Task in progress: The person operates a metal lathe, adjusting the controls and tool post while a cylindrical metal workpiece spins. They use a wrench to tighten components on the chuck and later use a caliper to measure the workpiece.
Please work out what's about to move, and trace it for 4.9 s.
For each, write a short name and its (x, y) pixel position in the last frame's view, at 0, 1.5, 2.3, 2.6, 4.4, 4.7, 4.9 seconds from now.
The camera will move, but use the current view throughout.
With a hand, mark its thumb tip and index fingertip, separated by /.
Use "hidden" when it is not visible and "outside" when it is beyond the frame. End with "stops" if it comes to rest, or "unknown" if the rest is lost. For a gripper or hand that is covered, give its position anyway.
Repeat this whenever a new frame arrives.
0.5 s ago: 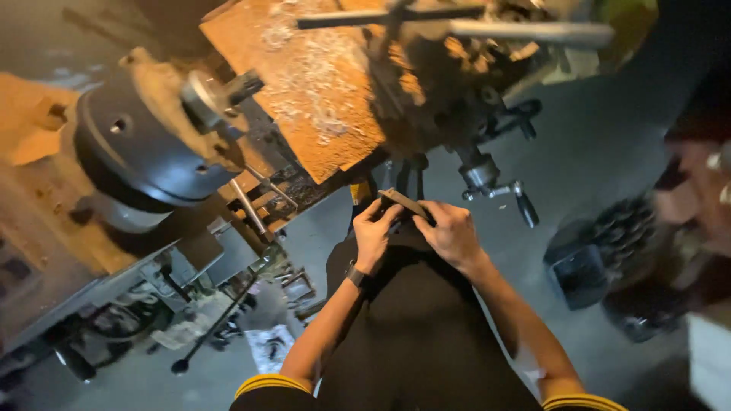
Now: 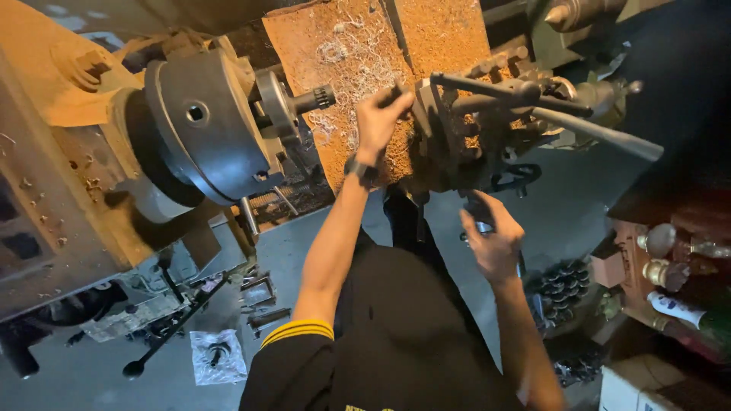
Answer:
flat steel cutting tool bar: (418, 112) (426, 103) (423, 96) (428, 95) (427, 99) (428, 107) (428, 107)
steel T-handle wrench: (517, 95) (531, 99) (534, 84) (534, 84) (513, 47) (530, 55) (518, 75)
left hand: (416, 97)/(409, 97) (418, 94)/(429, 83) (416, 92)/(427, 84) (418, 91)/(429, 82) (418, 94)/(423, 83) (397, 104)/(391, 82) outside
right hand: (465, 210)/(473, 193) (515, 82)/(527, 45) (527, 259)/(499, 245) (570, 91)/(551, 58) (464, 134)/(465, 97) unknown

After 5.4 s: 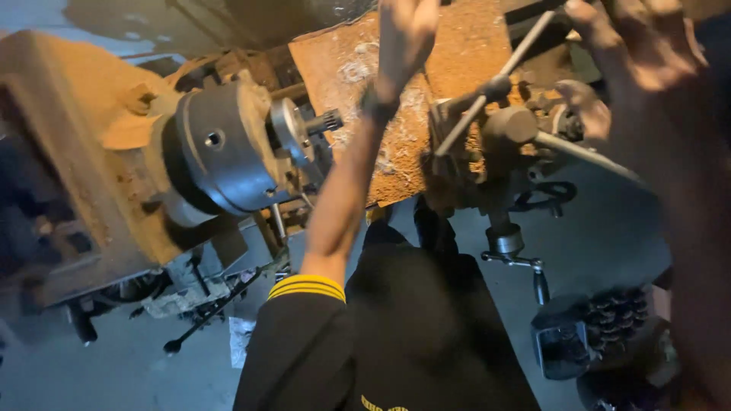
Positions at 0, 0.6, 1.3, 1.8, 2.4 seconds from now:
steel T-handle wrench: (496, 89) (491, 90) (521, 117) (500, 123) (521, 111)
right hand: (565, 86)/(573, 12) (492, 95)/(531, 77) (512, 127)/(501, 108) (497, 123)/(537, 126) (636, 145)/(653, 114)

